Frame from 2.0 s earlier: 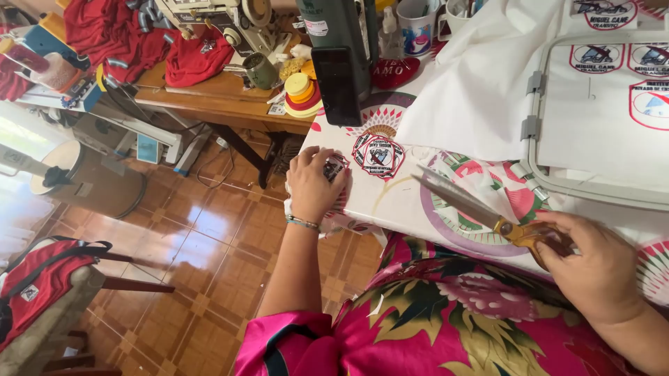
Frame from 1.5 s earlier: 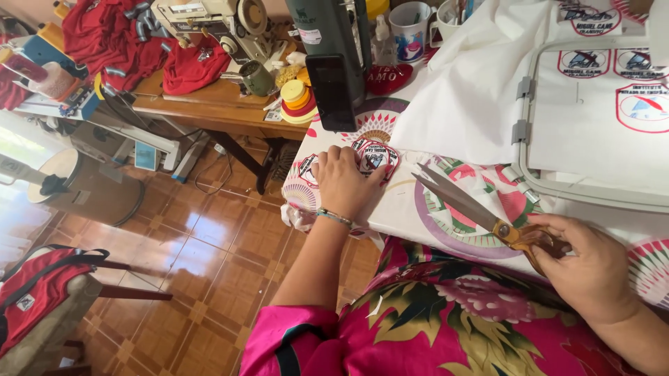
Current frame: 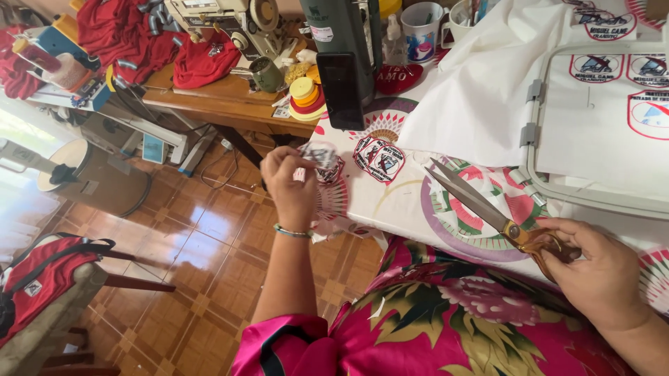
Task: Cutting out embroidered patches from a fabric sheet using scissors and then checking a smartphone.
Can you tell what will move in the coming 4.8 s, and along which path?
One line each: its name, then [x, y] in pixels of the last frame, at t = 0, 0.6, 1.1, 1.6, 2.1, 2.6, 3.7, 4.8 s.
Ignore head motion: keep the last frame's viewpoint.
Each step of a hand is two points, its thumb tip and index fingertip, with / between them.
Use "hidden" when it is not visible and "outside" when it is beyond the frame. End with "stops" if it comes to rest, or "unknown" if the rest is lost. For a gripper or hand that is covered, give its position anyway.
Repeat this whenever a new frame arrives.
gold-handled scissors: [512, 230] [512, 230] [510, 233] [507, 249] [512, 245] [516, 242] [520, 242] [500, 246]
red-edged embroidered patch: [318, 158] [328, 170] [322, 173] stops
red-edged embroidered patch: [380, 160] [380, 160] [387, 156] [411, 182] [424, 188] [429, 180] [448, 190] [453, 209]
left hand: [308, 163]/[309, 166] [323, 158]/[329, 145] [395, 166]/[374, 157] [414, 182]/[406, 167] [414, 182]/[420, 188] [409, 181]/[433, 160] [434, 188]/[437, 199] [425, 209]/[436, 215]
right hand: [538, 246]/[543, 222] [539, 246]/[542, 222] [537, 246]/[540, 223] [530, 288]/[504, 276] [535, 283]/[503, 279] [545, 283]/[512, 283] [548, 284]/[513, 284] [539, 277]/[543, 243]

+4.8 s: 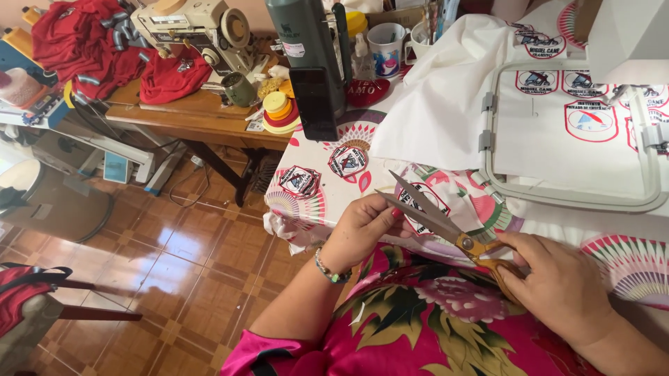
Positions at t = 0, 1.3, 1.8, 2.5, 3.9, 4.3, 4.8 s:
gold-handled scissors: [466, 242] [469, 254] [473, 252] [482, 255] [485, 246] [474, 258] [475, 254]
red-edged embroidered patch: [421, 208] [393, 175] [398, 178] [402, 180] [367, 173] [390, 169] [408, 181]
left hand: [396, 210]/[407, 216] [374, 177]/[380, 180] [379, 180]/[382, 182] [383, 181]/[390, 185] [348, 176]/[354, 169] [373, 172]/[377, 174] [390, 179]/[396, 188]
right hand: [502, 269]/[503, 236] [491, 295]/[473, 283] [498, 286]/[479, 287] [522, 284]/[513, 247] [521, 286]/[509, 280] [514, 285]/[511, 254] [520, 269]/[517, 249]

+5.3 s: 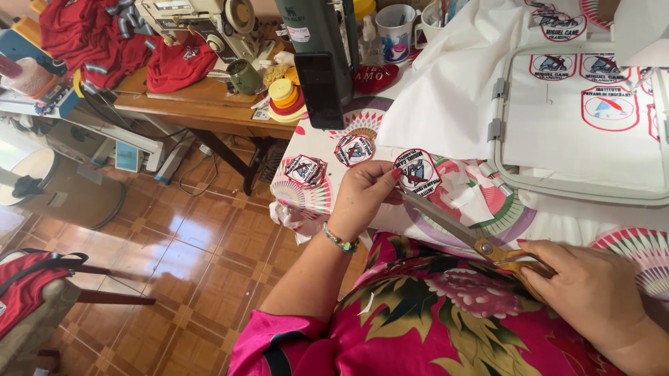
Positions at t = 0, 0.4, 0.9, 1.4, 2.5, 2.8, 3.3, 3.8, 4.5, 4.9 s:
gold-handled scissors: [485, 248] [489, 241] [496, 250] [491, 250] [501, 244] [502, 243] [501, 245] [502, 248] [493, 251] [495, 249]
red-edged embroidered patch: [416, 172] [413, 172] [387, 169] [388, 168] [402, 172] [404, 173] [403, 173] [398, 174] [397, 177] [397, 180]
left hand: [399, 170]/[404, 179] [397, 168]/[402, 176] [376, 161]/[378, 163] [377, 162]/[379, 160] [399, 180]/[403, 181] [401, 181]/[406, 181] [409, 188]/[412, 179] [409, 184]/[409, 173] [396, 176]/[399, 182] [394, 175]/[398, 183]
right hand: [529, 267]/[530, 246] [529, 267]/[530, 248] [516, 288]/[500, 280] [511, 284]/[499, 285] [520, 278]/[505, 282] [517, 279]/[506, 284] [520, 280]/[507, 287] [517, 283]/[503, 289] [528, 273]/[528, 247] [527, 272]/[528, 245]

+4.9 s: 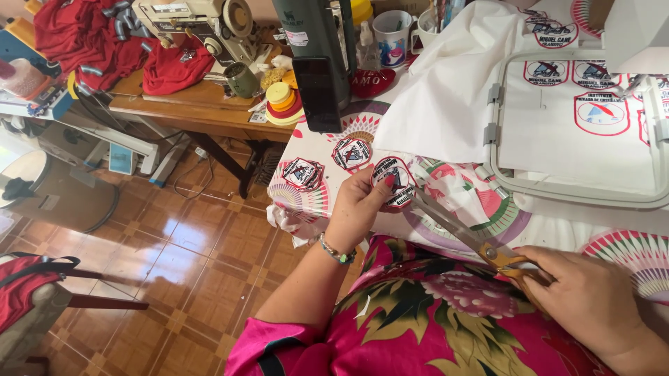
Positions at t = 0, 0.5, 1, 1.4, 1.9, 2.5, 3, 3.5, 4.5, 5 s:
gold-handled scissors: [489, 252] [489, 255] [488, 252] [502, 249] [510, 242] [506, 246] [522, 252] [512, 250] [497, 249] [506, 247]
red-edged embroidered patch: [393, 183] [394, 184] [394, 182] [393, 179] [290, 153] [297, 171] stops
red-edged embroidered patch: [351, 154] [351, 154] [351, 154] [351, 154] [351, 154] [351, 154] [355, 153] [377, 171] [396, 177] [412, 173]
left hand: [391, 178]/[394, 186] [392, 179]/[396, 186] [394, 177]/[395, 188] [392, 175]/[398, 181] [288, 156]/[279, 143] [295, 153]/[287, 143] [355, 162]/[328, 146] [374, 168]/[374, 158] [390, 162]/[386, 190] [405, 185]/[408, 187]
right hand: [521, 275]/[521, 248] [528, 274]/[523, 251] [529, 272]/[528, 248] [536, 276]/[531, 259] [535, 283]/[533, 261] [535, 273]/[524, 256] [539, 280]/[535, 263] [523, 283]/[517, 257] [518, 279]/[491, 282] [524, 280]/[502, 287]

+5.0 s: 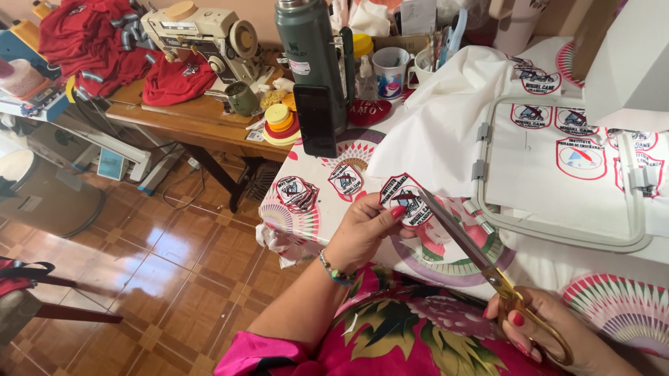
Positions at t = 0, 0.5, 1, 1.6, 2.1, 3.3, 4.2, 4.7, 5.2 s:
gold-handled scissors: [494, 278] [496, 281] [498, 285] [475, 273] [476, 275] [489, 252] [499, 280] [485, 284] [488, 283]
red-edged embroidered patch: [406, 200] [409, 201] [404, 203] [415, 231] [416, 232] [297, 187] stops
red-edged embroidered patch: [346, 179] [346, 179] [346, 179] [346, 179] [346, 179] [346, 179] [374, 186] [387, 205] [391, 202]
left hand: [400, 211]/[402, 214] [396, 207]/[405, 221] [390, 206]/[394, 224] [400, 226]/[404, 240] [402, 225]/[396, 245] [287, 182]/[276, 170] [379, 184]/[377, 176] [389, 195]/[391, 187] [382, 195]/[387, 202]
right hand: [511, 312]/[489, 318] [510, 316]/[490, 322] [499, 321]/[493, 302] [504, 298]/[510, 272] [505, 297]/[507, 277] [504, 294]/[488, 286] [512, 321]/[480, 307] [499, 322]/[473, 318] [502, 319]/[474, 315]

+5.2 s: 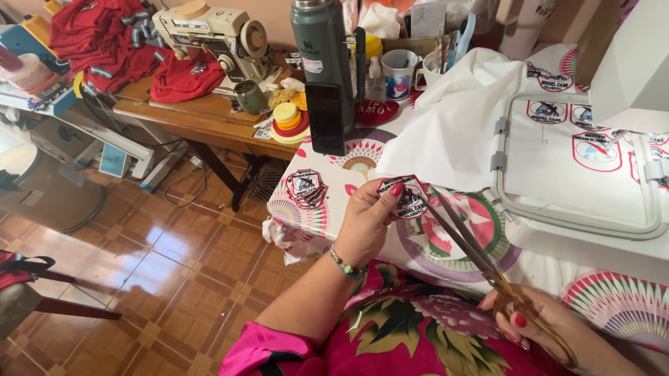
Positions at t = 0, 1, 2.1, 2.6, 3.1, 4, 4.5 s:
gold-handled scissors: [495, 279] [495, 271] [486, 268] [497, 260] [485, 263] [499, 276] [498, 283]
red-edged embroidered patch: [403, 196] [418, 212] [424, 220] [410, 206] [306, 184] stops
left hand: [394, 190]/[398, 198] [414, 207]/[422, 197] [417, 213]/[428, 196] [404, 203]/[415, 190] [296, 176]/[295, 165] [444, 249]/[448, 197] [480, 204]/[466, 204]
right hand: [510, 314]/[481, 310] [521, 297]/[524, 269] [521, 289]/[513, 260] [520, 303]/[509, 284] [527, 304]/[506, 281] [526, 312]/[514, 289] [521, 314]/[513, 296]

